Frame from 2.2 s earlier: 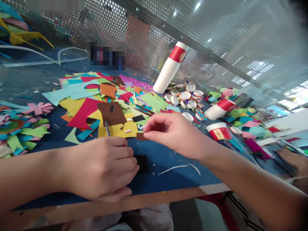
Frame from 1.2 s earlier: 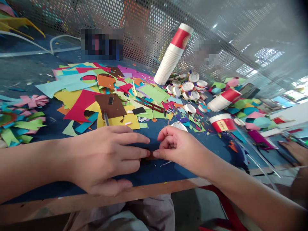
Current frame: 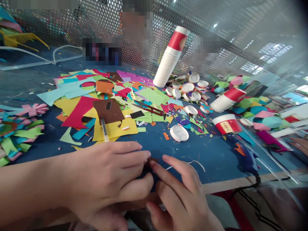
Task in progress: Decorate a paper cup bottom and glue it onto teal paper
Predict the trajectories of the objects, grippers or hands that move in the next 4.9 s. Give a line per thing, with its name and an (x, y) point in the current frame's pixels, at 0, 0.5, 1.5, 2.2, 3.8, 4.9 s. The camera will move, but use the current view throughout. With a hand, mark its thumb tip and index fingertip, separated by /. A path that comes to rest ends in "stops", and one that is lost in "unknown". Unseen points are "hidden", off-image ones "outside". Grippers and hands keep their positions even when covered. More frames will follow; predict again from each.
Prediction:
brown paper strip: (150, 163) (153, 159) hidden hidden (103, 122) (70, 98)
black paper square: (146, 169) (143, 168) (138, 165) (147, 169) (110, 125) (81, 98)
left hand: (134, 229)/(149, 182) (140, 216)/(152, 170) (135, 163)/(150, 146) (142, 165)/(155, 146) (108, 132)/(106, 113) (76, 107)/(70, 84)
right hand: (153, 200)/(152, 186) (151, 192)/(150, 181) (151, 198)/(157, 184) (150, 169)/(147, 162) (201, 132)/(205, 126) (187, 141)/(196, 140)

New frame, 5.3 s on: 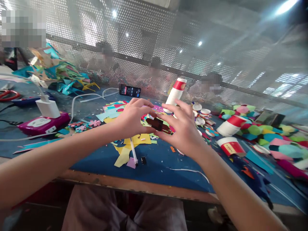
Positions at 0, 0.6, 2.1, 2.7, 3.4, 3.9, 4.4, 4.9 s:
brown paper strip: (158, 124) (186, 111) (168, 145) (156, 147) (152, 137) (149, 139) (145, 138) (145, 140)
black paper square: (157, 124) (187, 112) (162, 144) (156, 146) (152, 137) (152, 140) stops
white paper cup bottom with flower drawing: (184, 148) (184, 148) (156, 144) (151, 145) (151, 141) (152, 143) (154, 143) (155, 144)
left hand: (154, 129)/(155, 117) (168, 134)/(169, 118) (157, 143)/(158, 134) (157, 143)/(156, 136) (148, 135)/(152, 131) (156, 148)/(153, 134) (156, 148)/(156, 135) (157, 150)/(157, 136)
right hand: (155, 130)/(156, 115) (184, 118)/(188, 112) (166, 142)/(166, 142) (162, 142)/(156, 138) (155, 136)/(155, 136) (154, 138)/(157, 140) (153, 139)/(158, 141) (153, 141)/(154, 142)

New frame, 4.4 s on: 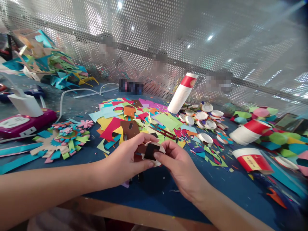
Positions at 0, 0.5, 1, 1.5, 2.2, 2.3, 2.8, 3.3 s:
brown paper strip: (142, 149) (143, 150) (145, 150) (155, 153) (151, 153) (149, 150) (147, 146) (154, 139)
black paper square: (152, 152) (153, 154) (155, 154) (158, 157) hidden hidden hidden hidden
white paper cup bottom with flower drawing: (154, 155) (155, 156) (154, 156) (158, 165) (152, 166) (151, 162) (149, 156) (155, 150)
left hand: (157, 163)/(156, 145) (157, 166)/(158, 146) (156, 166)/(157, 144) (160, 183)/(158, 153) (169, 168)/(147, 160) (166, 162)/(145, 156) (162, 156)/(143, 148) (150, 136)/(150, 147)
right hand: (153, 151)/(160, 152) (152, 153)/(154, 152) (154, 153)/(154, 154) (159, 155)/(153, 163) (165, 149)/(140, 169) (166, 154)/(146, 158) (148, 163)/(146, 160) (156, 154)/(152, 151)

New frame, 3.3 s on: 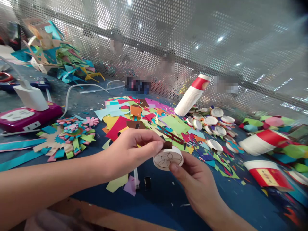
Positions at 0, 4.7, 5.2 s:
brown paper strip: (167, 146) (179, 178) (188, 184)
black paper square: hidden (178, 178) (185, 183)
white paper cup bottom with flower drawing: (168, 158) (181, 183) (187, 189)
left hand: (164, 143)/(162, 154) (161, 191)/(154, 197) (173, 202)/(174, 193)

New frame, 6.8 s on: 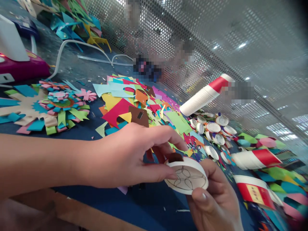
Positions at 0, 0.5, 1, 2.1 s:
white paper cup bottom with flower drawing: (187, 176) (186, 174) (182, 172) (183, 166)
left hand: (174, 173)/(182, 152) (179, 175)/(183, 161) (176, 151)/(171, 156) (182, 171)/(171, 153)
right hand: (195, 191)/(196, 181) (194, 184)/(194, 176) (188, 182)/(193, 182) (184, 171)/(195, 177)

